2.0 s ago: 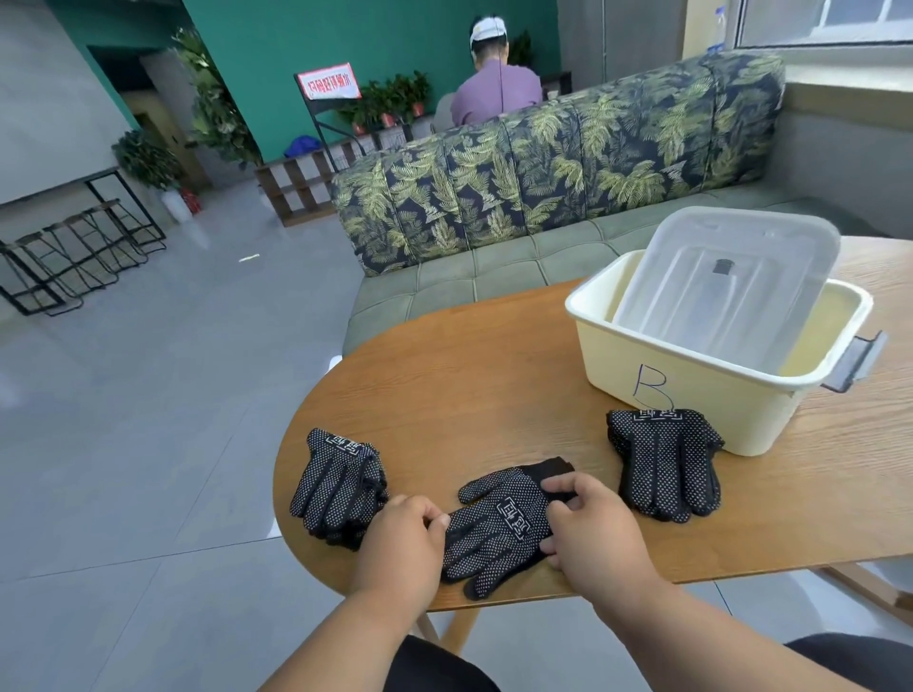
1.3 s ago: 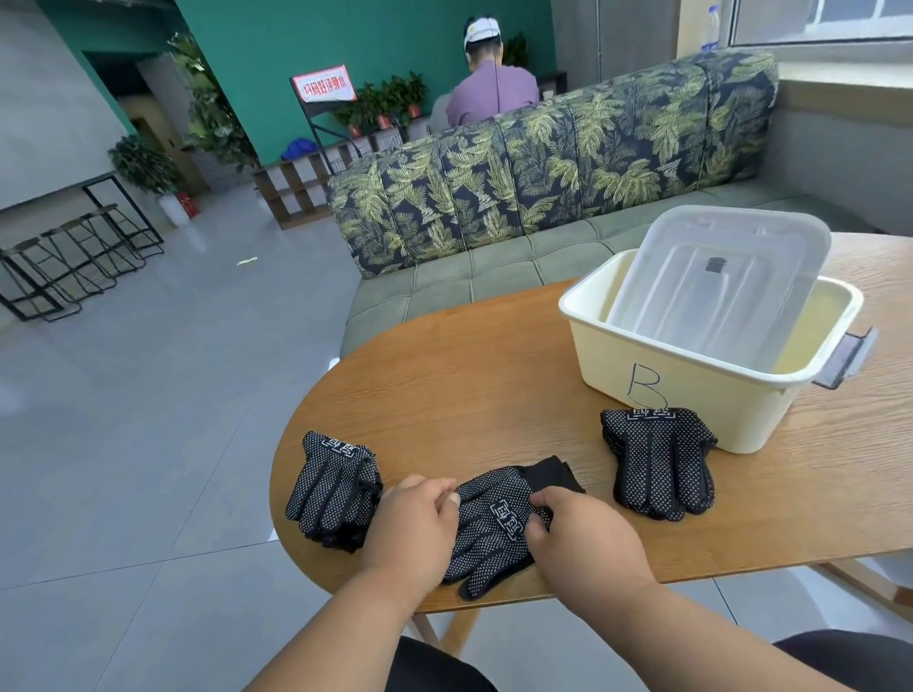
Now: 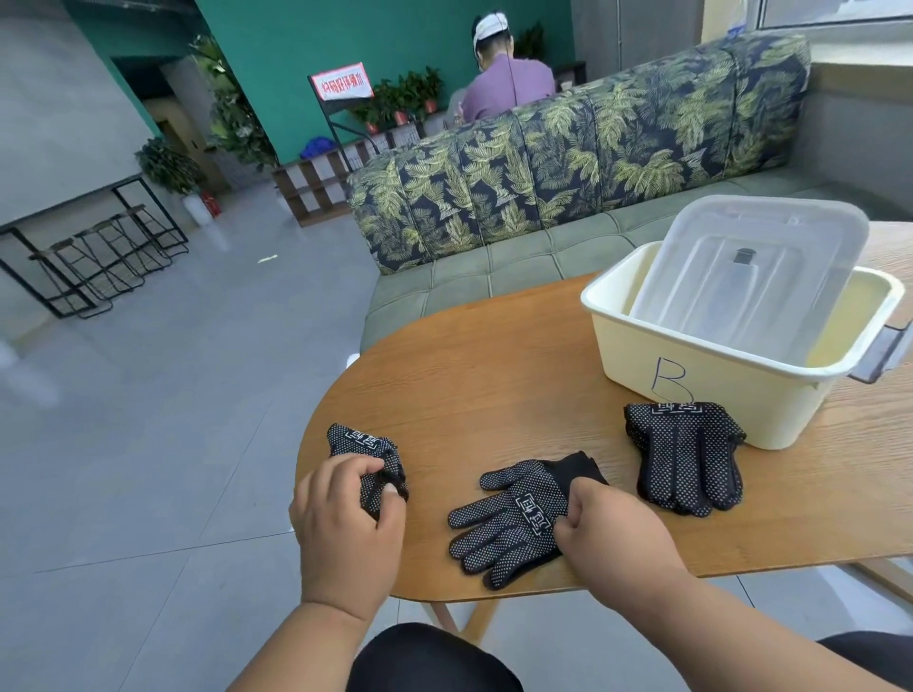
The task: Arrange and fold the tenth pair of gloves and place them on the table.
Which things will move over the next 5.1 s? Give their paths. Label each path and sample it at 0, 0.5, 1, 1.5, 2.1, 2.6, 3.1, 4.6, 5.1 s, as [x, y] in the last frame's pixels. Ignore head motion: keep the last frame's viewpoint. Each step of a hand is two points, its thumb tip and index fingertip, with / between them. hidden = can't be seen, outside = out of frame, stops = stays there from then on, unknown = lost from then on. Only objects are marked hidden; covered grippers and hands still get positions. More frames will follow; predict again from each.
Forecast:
left hand: [384, 490]/[382, 469] [437, 516]/[439, 491] [459, 523]/[465, 525] [484, 551]/[482, 559] [502, 578]/[506, 568] [490, 467]/[492, 462] [503, 461]/[504, 472] [510, 467]/[501, 448] [535, 497]/[533, 481]
right hand: [569, 511]/[580, 518] [565, 509]/[578, 518] [530, 518]/[564, 512] [513, 539]/[560, 511] [526, 530]/[564, 509] [539, 518]/[542, 498] [546, 537]/[526, 483] [561, 519]/[551, 498] [562, 497]/[540, 468]

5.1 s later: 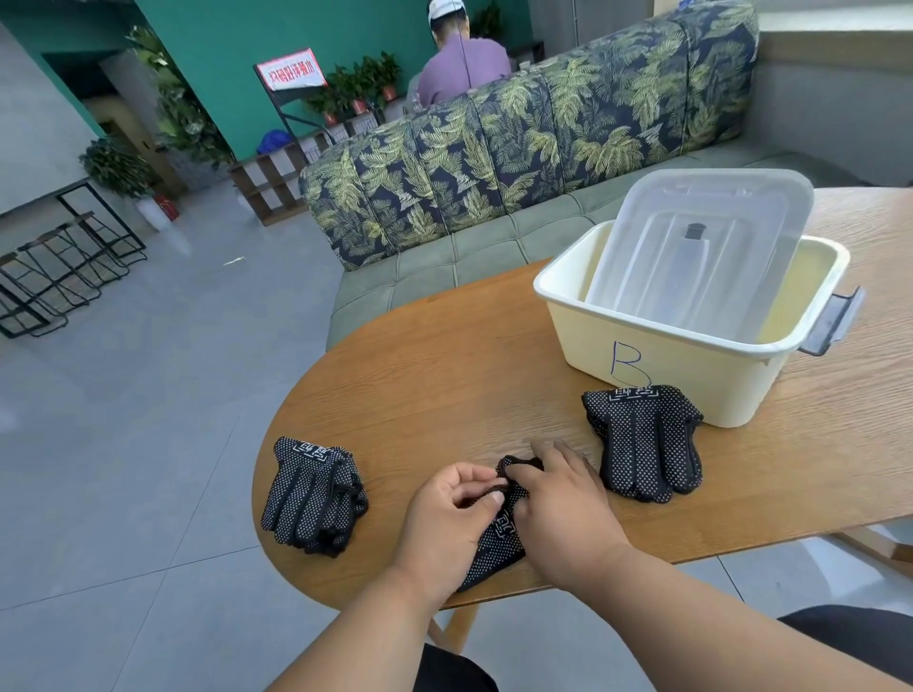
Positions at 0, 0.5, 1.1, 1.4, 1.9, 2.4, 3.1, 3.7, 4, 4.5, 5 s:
pair of black dotted gloves: [504, 522] [503, 513] [509, 508] [506, 510] [484, 526] [485, 527] [491, 522] [489, 523] [491, 519] [503, 513] [504, 510]
left hand: [497, 497]/[494, 480] [498, 512]/[497, 477] [502, 505]/[507, 451] [500, 515]/[500, 459] [472, 608]/[469, 560] [469, 606]/[462, 569] [476, 583]/[455, 588] [472, 575]/[460, 570] [472, 606]/[496, 558] [483, 529]/[490, 522] [487, 512]/[481, 504]
right hand: [524, 496]/[502, 465] [524, 488]/[505, 461] [525, 501]/[512, 472] [523, 497]/[508, 491] [493, 535]/[510, 491] [486, 548]/[510, 492] [495, 543]/[513, 491] [495, 545]/[512, 490] [495, 546]/[512, 489] [497, 543]/[512, 489] [502, 537]/[514, 490]

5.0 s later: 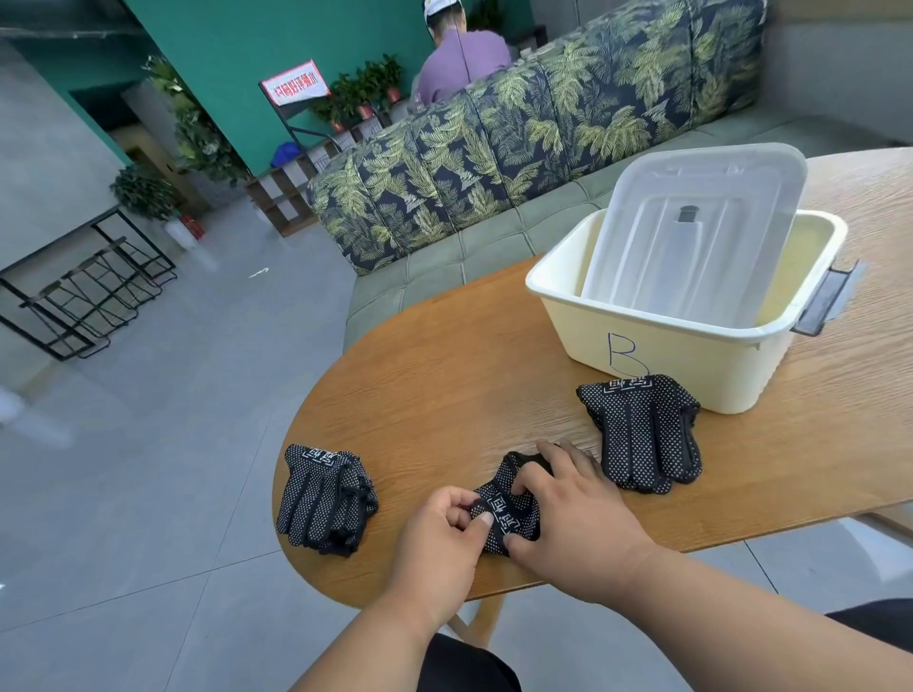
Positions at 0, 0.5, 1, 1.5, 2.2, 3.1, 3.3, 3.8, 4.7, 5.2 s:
pair of black dotted gloves: [504, 507] [506, 506] [515, 501] [514, 499] [499, 517] [490, 511] [483, 512] [479, 519] [508, 490] [591, 427]
left hand: [488, 509]/[482, 501] [492, 512]/[489, 510] [547, 556]/[515, 495] [546, 540]/[516, 500] [480, 551]/[503, 536] [474, 501]/[465, 483] [468, 493]/[442, 470] [479, 563]/[482, 514] [492, 469]/[502, 459] [570, 414]/[571, 404]
right hand: [501, 533]/[513, 487] [528, 499]/[515, 483] [544, 521]/[506, 458] [553, 494]/[509, 465] [535, 526]/[497, 432] [502, 486]/[497, 457] [498, 499]/[479, 462] [499, 545]/[479, 498] [513, 484]/[520, 470] [608, 419]/[616, 389]

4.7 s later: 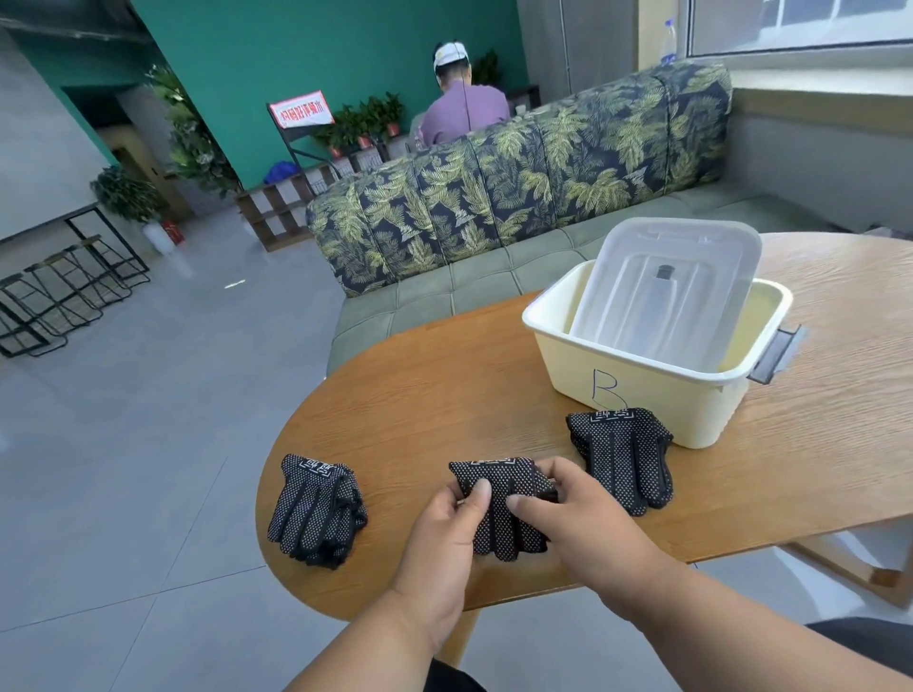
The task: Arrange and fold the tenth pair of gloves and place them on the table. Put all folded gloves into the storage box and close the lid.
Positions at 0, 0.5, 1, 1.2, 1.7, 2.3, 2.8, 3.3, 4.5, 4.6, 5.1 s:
pair of black dotted gloves: [502, 504] [580, 449] [621, 442] [618, 444] hidden hidden hidden hidden hidden hidden hidden
stack of folded black gloves: [625, 455] [624, 472] [624, 488] [623, 495] [597, 448] [515, 497] [515, 494] [469, 494] [373, 488] [376, 479] [407, 463]
cream storage box marked B: [652, 364] [652, 364] [652, 364] [652, 364] [652, 364] [652, 364] [652, 364] [652, 364] [533, 481] [536, 468] [536, 468]
translucent white box lid: [665, 294] [665, 294] [665, 294] [665, 294] [665, 294] [665, 294] [665, 294] [665, 294] [665, 294] [665, 294] [516, 398]
left hand: [489, 483]/[496, 476] [561, 437]/[561, 429] [612, 417]/[563, 422] [613, 419]/[622, 449] [604, 460]/[612, 448] [534, 546]/[458, 439] [536, 506]/[509, 468] [479, 496]/[468, 465] [372, 471]/[406, 446] [377, 464]/[411, 438] [408, 450]/[438, 432]
right hand: [509, 497]/[514, 485] [596, 442]/[603, 416] [639, 426]/[672, 426] [637, 432]/[670, 428] [606, 462]/[619, 412] [528, 552]/[522, 435] [520, 501]/[513, 457] [602, 397]/[639, 335] [597, 423]/[588, 420] [602, 378]/[607, 367] [554, 354]/[575, 359]

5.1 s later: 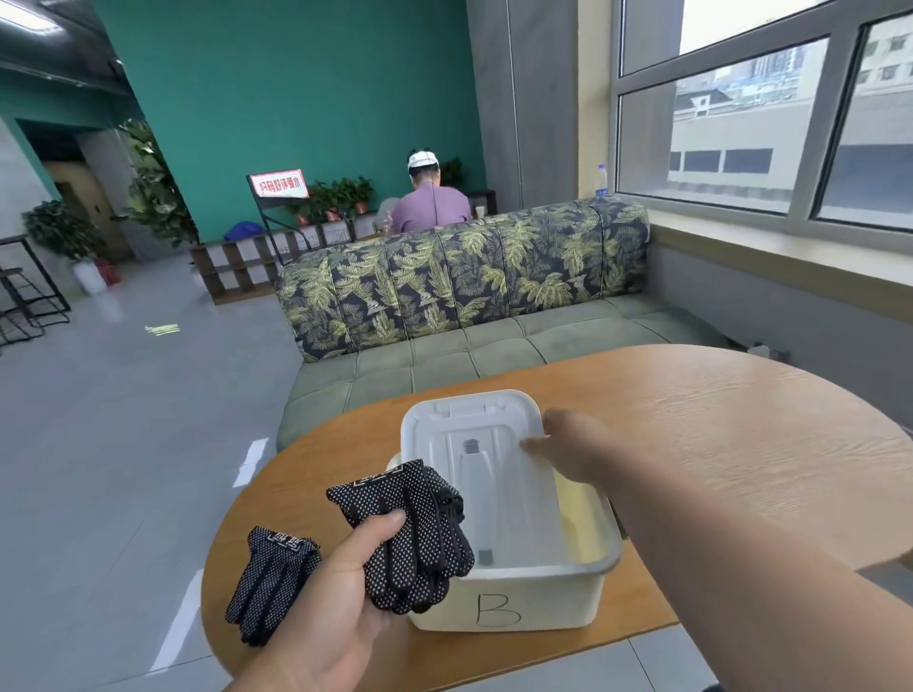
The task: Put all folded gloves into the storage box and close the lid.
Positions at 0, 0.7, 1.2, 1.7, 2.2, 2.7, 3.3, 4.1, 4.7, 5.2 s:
stack of folded black gloves: [409, 534] [511, 495] [558, 517] stops
stack of folded black gloves: [272, 582] [272, 582] [272, 582] [272, 582] [272, 582] [272, 582] [292, 585] [341, 481] [433, 500] [449, 483]
translucent white box lid: [481, 477] [582, 358] [575, 360] [557, 377] [549, 375] [525, 374] [520, 376] [528, 374] stops
left hand: [408, 522]/[430, 507] [508, 482]/[514, 492] [549, 512]/[557, 525] [553, 514]/[547, 530] [523, 503]/[500, 507] [290, 533]/[270, 517] [294, 559]/[291, 577] [356, 513]/[327, 464] [428, 544]/[413, 459] [443, 523]/[408, 420]
right hand: [521, 439]/[538, 445] [661, 377]/[636, 360] [654, 381]/[634, 359] [632, 391]/[608, 372] [621, 392]/[600, 372] [595, 390]/[585, 363] [590, 388]/[584, 357] [597, 385]/[592, 356] [605, 383]/[595, 353] [610, 383]/[601, 353]

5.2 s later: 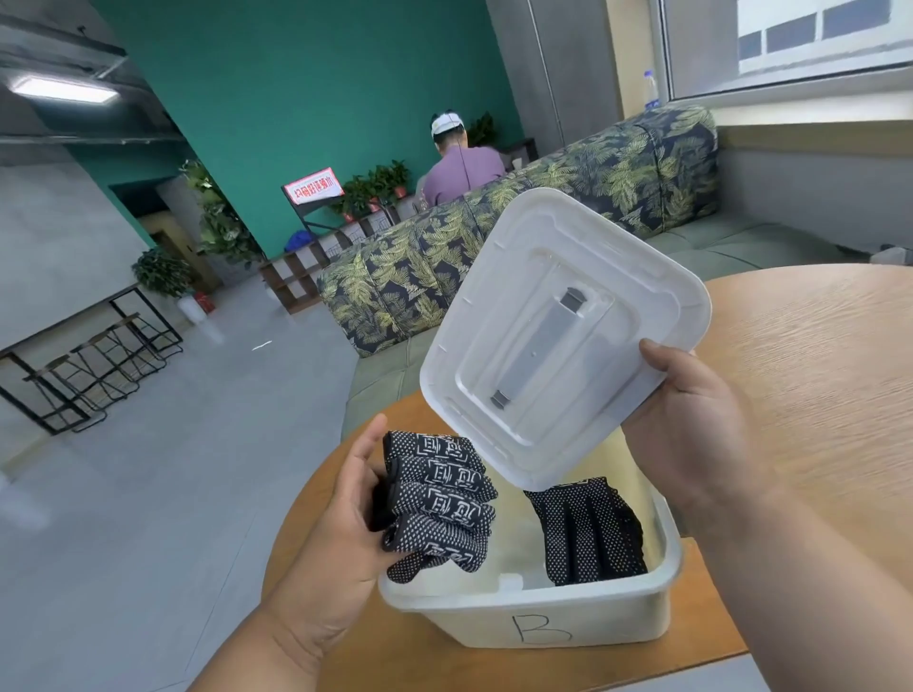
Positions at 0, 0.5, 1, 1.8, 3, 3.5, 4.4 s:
stack of folded black gloves: [435, 504] [452, 502] [488, 512] [497, 535] [494, 545] [494, 545] hidden
translucent white box lid: [558, 340] [564, 333] [567, 334] [549, 337] [518, 365] [404, 461] [522, 511]
left hand: [440, 548]/[392, 428] [442, 531]/[413, 439] [475, 513]/[485, 505] [481, 542]/[500, 536] [406, 433]/[426, 443] [342, 434]/[394, 440] [363, 479]/[332, 482]
right hand: [640, 346]/[627, 308] [648, 344]/[635, 308] [646, 346]/[639, 302] [629, 348]/[622, 302] [594, 383]/[587, 336] [517, 471]/[510, 468] [609, 417]/[582, 368]

